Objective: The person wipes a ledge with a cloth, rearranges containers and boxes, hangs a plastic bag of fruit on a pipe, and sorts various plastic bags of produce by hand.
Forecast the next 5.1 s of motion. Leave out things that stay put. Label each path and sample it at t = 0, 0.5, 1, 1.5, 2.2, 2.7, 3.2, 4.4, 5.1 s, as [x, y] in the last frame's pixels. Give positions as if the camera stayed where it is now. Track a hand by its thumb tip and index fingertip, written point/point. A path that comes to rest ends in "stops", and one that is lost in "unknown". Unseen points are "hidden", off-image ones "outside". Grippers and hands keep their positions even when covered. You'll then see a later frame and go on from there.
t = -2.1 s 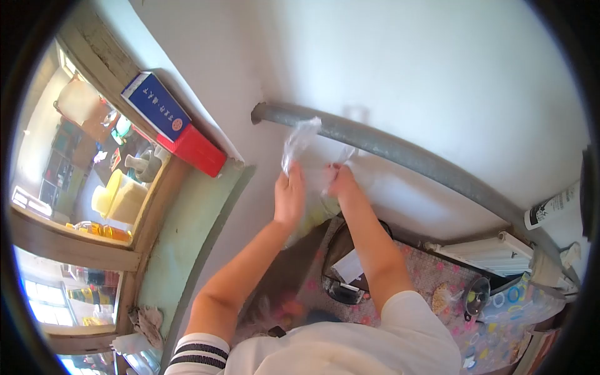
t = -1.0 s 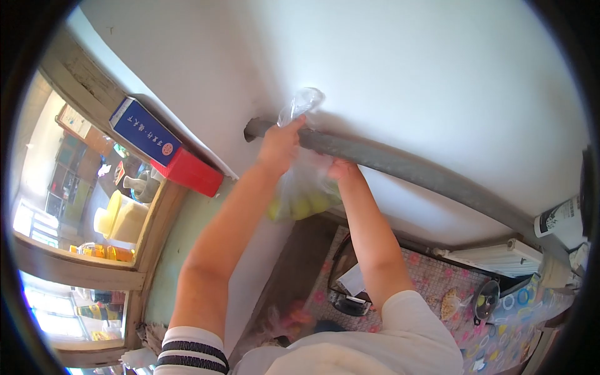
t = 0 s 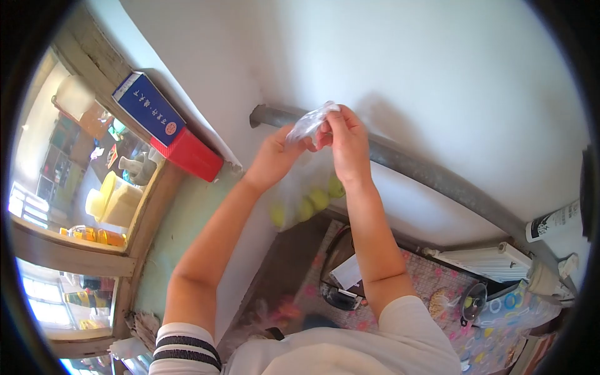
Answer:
clear plastic bag of green fruit: [306, 187] [319, 207] [315, 217] [307, 191] [298, 175] [298, 181] [308, 176] stops
left hand: [310, 141]/[312, 134] [313, 139]/[314, 141] [311, 135]/[304, 134] [304, 85]/[305, 91] [282, 110]/[293, 140] [291, 129]/[287, 143] [286, 135]/[284, 134] [298, 139]/[291, 142] [277, 148]/[273, 129]
right hand: [329, 108]/[320, 117] [354, 131]/[344, 141] [326, 167]/[321, 174] [334, 92]/[333, 107] [295, 92]/[298, 104] [298, 136]/[295, 127] [342, 128]/[347, 129] [303, 134]/[304, 131] [336, 133]/[338, 130]

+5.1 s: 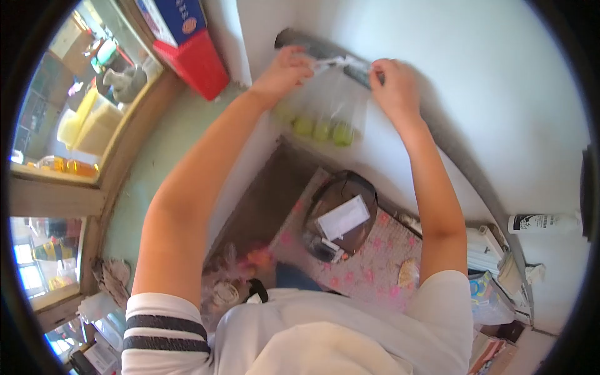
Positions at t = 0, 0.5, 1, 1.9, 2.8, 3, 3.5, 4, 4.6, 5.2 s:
pink plastic bag of bananas: [258, 257] [258, 257] [258, 257] [261, 250] [253, 257] [252, 262] [236, 291] [219, 363] outside [363, 296]
left hand: [310, 70]/[303, 53] [243, 291]/[244, 291] [243, 277]/[241, 276] [253, 258]/[251, 256] [239, 271]/[239, 270] [243, 270]/[244, 270] [224, 307]/[224, 306] outside/[189, 370] [188, 369]/[187, 353] [332, 261]/[321, 224]
right hand: [375, 72]/[377, 69] [268, 294]/[268, 289] [282, 321]/[285, 322] [291, 318]/[293, 317] [292, 320]/[294, 321] [291, 321]/[294, 321] [281, 312]/[283, 313] [261, 311]/[260, 307] outside/[312, 369] [436, 274]/[425, 261]

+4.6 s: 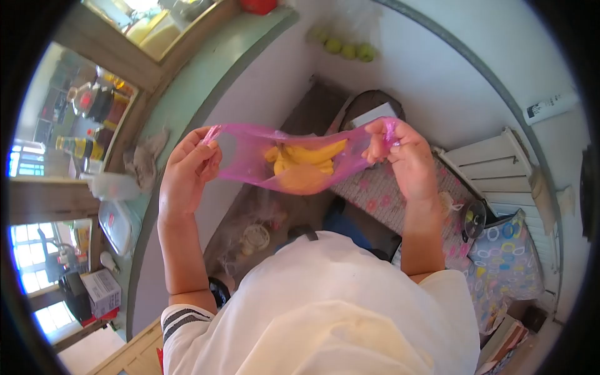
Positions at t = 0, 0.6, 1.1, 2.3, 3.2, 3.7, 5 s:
pink plastic bag of bananas: [302, 161] [389, 64] [387, 47] [390, 51] [389, 44] [394, 22] [393, 31]
left hand: [211, 142]/[218, 131] [363, 21]/[353, 19] [416, 30]/[419, 35] [410, 21]/[412, 20] [388, 10]/[389, 12] outside outside/[409, 1]
right hand: [395, 149]/[370, 129] [443, 43]/[431, 39] [415, 28]/[413, 27] [411, 10]/[414, 17] [415, 9]/[420, 17] outside [421, 7]/[421, 10]

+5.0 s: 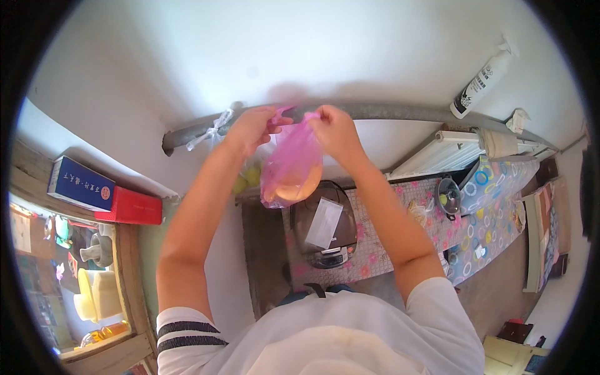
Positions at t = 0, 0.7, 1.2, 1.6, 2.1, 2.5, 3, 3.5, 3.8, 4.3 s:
pink plastic bag of bananas: [292, 169] [286, 160] [287, 162] [286, 156] [284, 159] [282, 158] [284, 157] [282, 158] [283, 158] [275, 168]
left hand: [275, 109]/[284, 111] [268, 105]/[272, 113] [277, 110]/[275, 119] [283, 109]/[284, 108] [276, 109]/[285, 113] [270, 108]/[278, 115] [277, 120]/[276, 127] [272, 122]/[271, 127] [264, 162]/[257, 155] [259, 179]/[270, 164]
right hand: [307, 122]/[308, 123] [283, 115]/[280, 102] [282, 116]/[282, 114] [300, 98]/[300, 109] [284, 107]/[288, 109] [283, 111]/[278, 106] [285, 117]/[281, 114] [298, 110]/[294, 106] [305, 139]/[298, 135] [285, 143]/[280, 137]

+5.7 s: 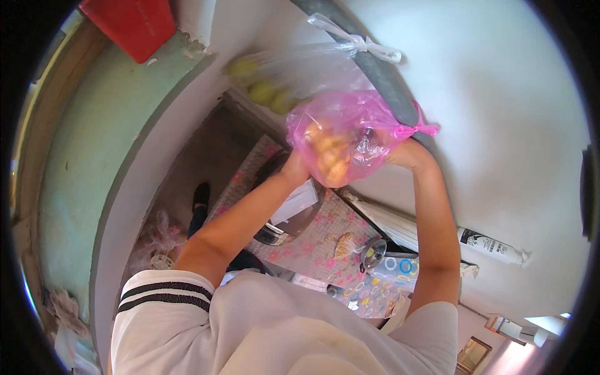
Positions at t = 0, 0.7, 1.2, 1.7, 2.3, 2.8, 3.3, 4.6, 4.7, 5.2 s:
pink plastic bag of bananas: [342, 136] [359, 144] [349, 140] [350, 143] [350, 140] [353, 141] [343, 141] [377, 146] [375, 147] [373, 152]
yellow banana: hidden hidden [362, 147] [432, 196] [136, 127] [106, 114] stops
left hand: [308, 132]/[330, 128] [348, 136]/[359, 138] [303, 126]/[322, 127] [306, 130]/[324, 130] [305, 125]/[321, 128] [301, 126]/[322, 127] [298, 132]/[315, 129] [368, 140]/[368, 140] [366, 134]/[366, 135] [363, 130]/[367, 135]
right hand: [360, 146]/[355, 124] [357, 148]/[354, 128] [383, 154]/[383, 144] [463, 207]/[463, 200] [140, 131]/[151, 108] [271, 162]/[267, 146] [396, 157]/[387, 150] [368, 162]/[364, 151] [367, 162]/[363, 153] [366, 162]/[360, 149]

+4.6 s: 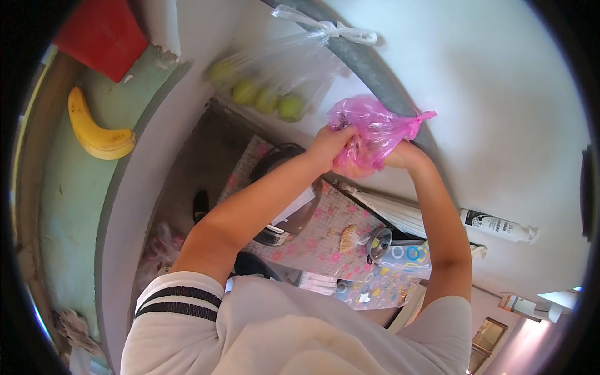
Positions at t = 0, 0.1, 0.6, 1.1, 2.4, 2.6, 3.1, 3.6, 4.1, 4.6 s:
pink plastic bag of bananas: [367, 134] [365, 135] [364, 140] [360, 142] [351, 128] [351, 128] [351, 128] hidden hidden hidden
yellow banana: hidden hidden hidden [382, 158] [54, 238] [82, 269] hidden hidden hidden hidden
clear plastic bag with a carrot: hidden hidden hidden hidden hidden [163, 253] [163, 253] [163, 253] [169, 243] [208, 256]
left hand: [356, 129]/[357, 128] [352, 122]/[354, 123] [349, 119]/[354, 123] [341, 124]/[346, 127] [151, 270]/[155, 266] [174, 314]/[175, 310] [201, 313]/[202, 312] [170, 258]/[166, 261] [173, 255]/[168, 253] [173, 266]/[165, 256]
right hand: [357, 151]/[352, 140] [356, 151]/[351, 142] [353, 151]/[347, 138] [390, 158]/[384, 146] [80, 213]/[65, 199] [149, 288]/[140, 282] [229, 305]/[228, 302] [217, 293]/[217, 293] [205, 276]/[204, 276] [210, 267]/[211, 262]

